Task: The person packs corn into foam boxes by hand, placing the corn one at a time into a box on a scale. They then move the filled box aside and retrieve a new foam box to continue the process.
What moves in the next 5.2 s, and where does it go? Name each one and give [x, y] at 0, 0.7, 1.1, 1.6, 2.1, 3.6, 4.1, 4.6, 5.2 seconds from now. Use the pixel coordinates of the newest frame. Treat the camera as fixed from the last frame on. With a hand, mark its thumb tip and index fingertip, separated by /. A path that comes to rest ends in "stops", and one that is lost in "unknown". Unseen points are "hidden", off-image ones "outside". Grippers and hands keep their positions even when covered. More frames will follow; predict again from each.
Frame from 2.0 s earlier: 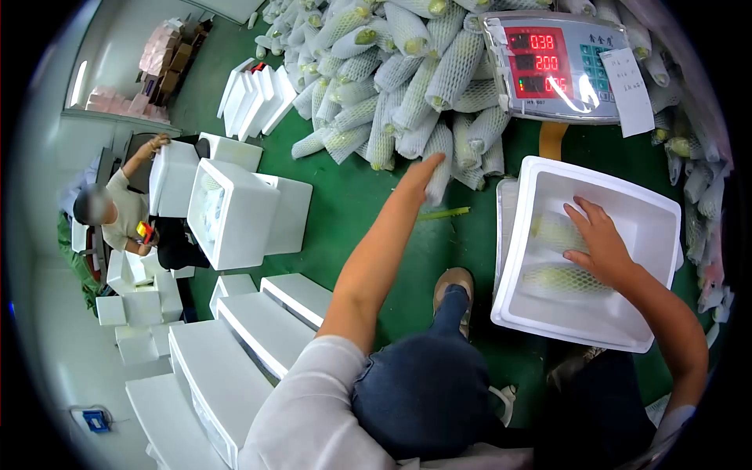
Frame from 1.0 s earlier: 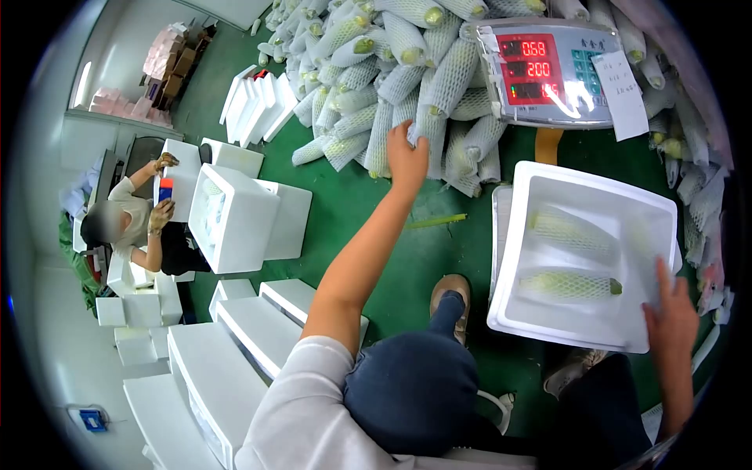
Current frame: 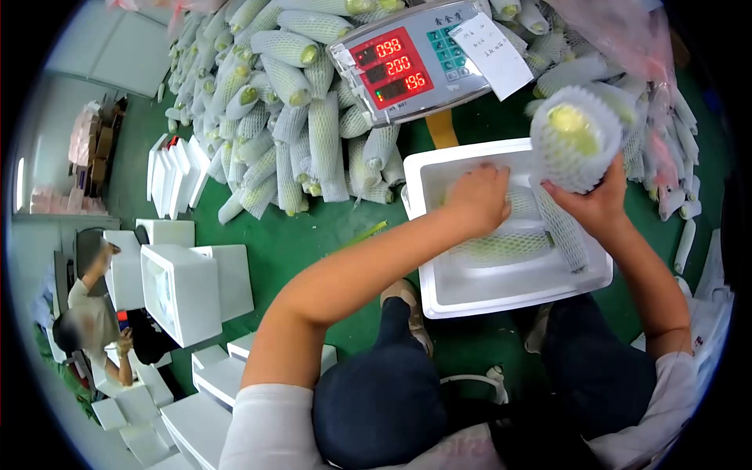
corn in foam net: [505, 206] [450, 248] [450, 248] [450, 248] [450, 248] hidden hidden hidden hidden
corn in foam net: [576, 139] [470, 203] stops
corn in foam net: [325, 135] [326, 119] [497, 203] [482, 270] [480, 261] [480, 261] [482, 263] [485, 269] [485, 269]
corn in foam net: hidden [287, 159] [287, 159] [304, 144] [528, 224] [524, 210] [503, 219] [512, 231] [472, 209]
corn in foam net: hidden hidden hidden hidden hidden [615, 229] [595, 236] [552, 176] [521, 273]
left hand: [506, 201]/[505, 177] [336, 130]/[318, 130] [442, 253]/[444, 217] [317, 145]/[294, 137] [408, 208]/[417, 216] [511, 230]/[494, 189] [511, 279]/[537, 243] [499, 252]/[508, 208] [506, 336]/[533, 284]
right hand: [538, 195]/[566, 124] [498, 257]/[480, 223] [495, 263]/[491, 201] [506, 275]/[483, 239] [513, 272]/[516, 174] [643, 218]/[617, 173] [607, 224]/[605, 178] [589, 225]/[596, 170] [686, 279]/[687, 256]

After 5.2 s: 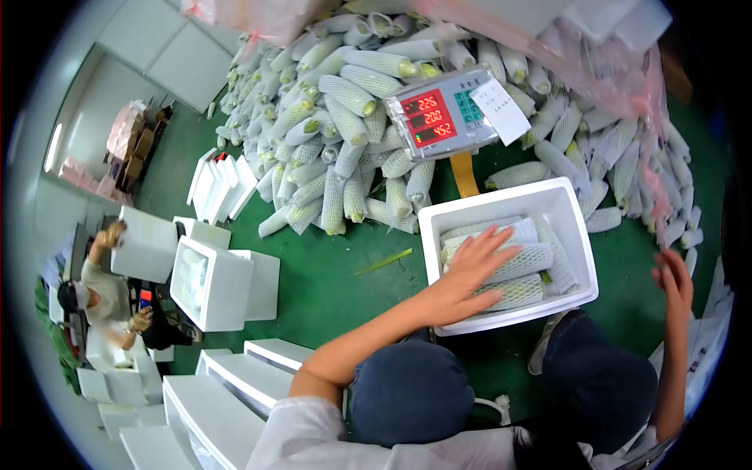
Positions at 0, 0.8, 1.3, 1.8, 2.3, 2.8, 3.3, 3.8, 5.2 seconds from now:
corn in foam net: [488, 237] [488, 237] [488, 237] [488, 237] [488, 237] [488, 237] [506, 213] [376, 219] [378, 266]
corn in foam net: [515, 261] [495, 244] [495, 244] [495, 244] [492, 249] [534, 218] [574, 185] [548, 189] hidden
left hand: [502, 295]/[519, 253] [489, 292]/[499, 265] [404, 333]/[425, 329] [417, 331]/[427, 348] [432, 311]/[443, 319] [450, 215]/[457, 206] [487, 242]/[484, 207] [393, 243]/[362, 221] [406, 230]/[425, 211]

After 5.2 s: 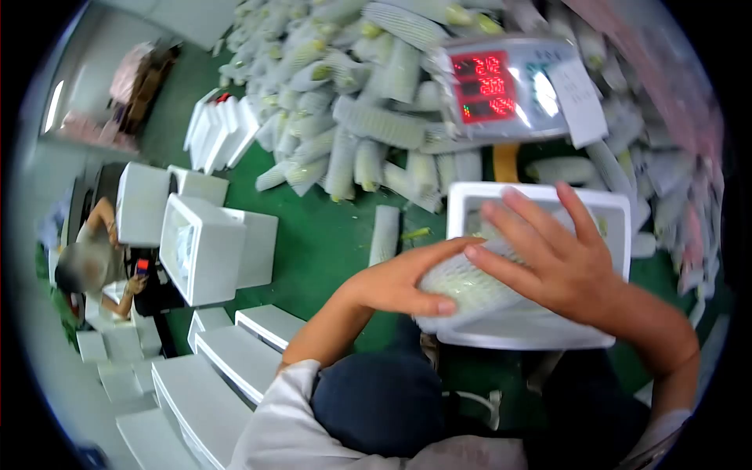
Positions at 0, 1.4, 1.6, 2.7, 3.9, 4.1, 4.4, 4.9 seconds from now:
white foam box: [535, 267] [535, 267] [535, 267] [538, 259] [240, 213] [136, 220] [168, 227] [188, 240]
white ice pack: hidden hidden hidden hidden [147, 266] [84, 233] hidden hidden
corn in foam net: [514, 295] [514, 295] [514, 295] [514, 295] [242, 352] hidden hidden hidden
corn in foam net: hidden [518, 221] [518, 221] [518, 221] [189, 298] hidden hidden hidden
corn in foam net: [472, 280] [525, 253] [525, 253] [525, 253] [219, 310] hidden hidden hidden
left hand: [445, 281]/[469, 229] [399, 267]/[369, 248] [412, 287]/[383, 275] [469, 263]/[450, 227] [252, 336]/[261, 312] [156, 315]/[158, 310] [149, 266]/[162, 264] [254, 274]/[227, 280]

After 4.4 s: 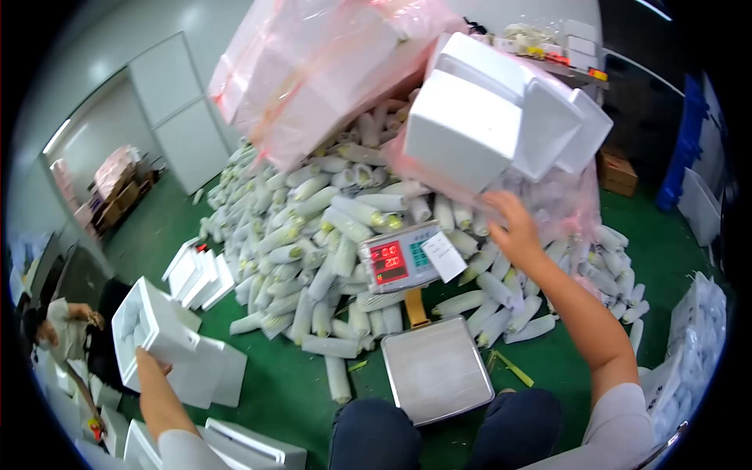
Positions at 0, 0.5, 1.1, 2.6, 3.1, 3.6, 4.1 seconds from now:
white foam box: [155, 333] [169, 354] stops
white foam box: [461, 132] [462, 137] [609, 313] [435, 364] [434, 368] [439, 352] [439, 352]
white foam box: [482, 68] [482, 68] [657, 195] [570, 284] [543, 278] stops
corn in foam net: hidden hidden hidden [490, 295] [486, 308] [498, 265] [453, 349]
left hand: [147, 349]/[155, 354] [240, 379]/[217, 379] [330, 363]/[333, 353] [426, 339]/[445, 333] [461, 366]/[477, 360] [467, 304]/[466, 263] [440, 368]/[452, 344]
right hand: [493, 223]/[489, 199] [490, 123]/[509, 106] [653, 361]/[659, 329] [541, 328]/[532, 318] [478, 333]/[468, 324] [489, 286]/[501, 256] [473, 314]/[470, 295]

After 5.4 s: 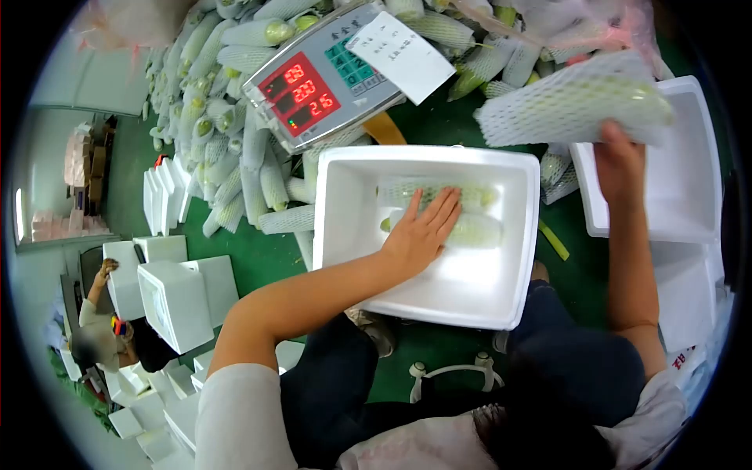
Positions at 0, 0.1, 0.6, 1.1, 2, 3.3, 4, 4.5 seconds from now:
corn in foam net: [573, 103] [568, 114] [437, 266] [468, 262] stops
corn in foam net: [553, 164] [554, 163] [554, 158] [554, 202] [368, 235] hidden [370, 214] [370, 214]
corn in foam net: hidden hidden hidden hidden hidden [408, 229] [407, 236] [413, 255]
corn in foam net: [516, 109] [516, 109] [516, 109] [516, 109] [516, 109] [516, 109] [494, 119] [416, 193]
corn in foam net: hidden hidden [539, 105] [539, 105] [539, 105] [539, 105] [540, 114] [541, 121]
left hand: [441, 247]/[459, 209] [449, 238]/[448, 191] [412, 292]/[450, 239] [454, 270]/[478, 229] [428, 347]/[431, 332] [415, 257]/[423, 206] [376, 243]/[396, 250] [421, 251]/[444, 271]
right hand: [604, 122]/[601, 88] [604, 131]/[601, 89] [538, 168]/[560, 156] [566, 217]/[555, 203] [387, 287]/[379, 258] [530, 99]/[534, 90] [502, 178]/[505, 99] [539, 104]/[559, 99]

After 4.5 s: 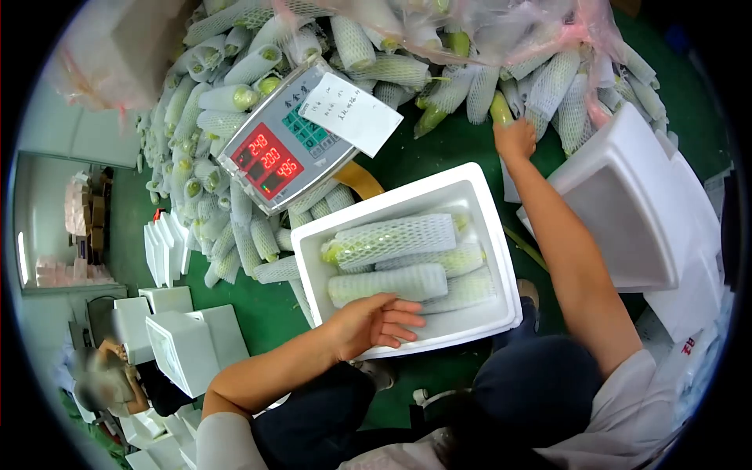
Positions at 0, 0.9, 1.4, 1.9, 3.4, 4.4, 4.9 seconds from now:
corn in foam net: [508, 141] [404, 318] [301, 348] [336, 292] [349, 292] [391, 315] [408, 348]
corn in foam net: [276, 270] [276, 270] [276, 270] [276, 270] [251, 311] [289, 308] [289, 308]
left hand: [391, 294]/[417, 309] [402, 387]/[417, 313] [256, 330]/[311, 290] [332, 337]/[331, 323] [243, 322]/[266, 293] [269, 258]/[260, 248] [232, 177]/[217, 169]
right hand: [503, 125]/[522, 116] [362, 384]/[361, 236] [256, 336]/[247, 247] [378, 306]/[336, 290] [420, 287]/[418, 249] [440, 328]/[439, 283] [421, 399]/[434, 338]

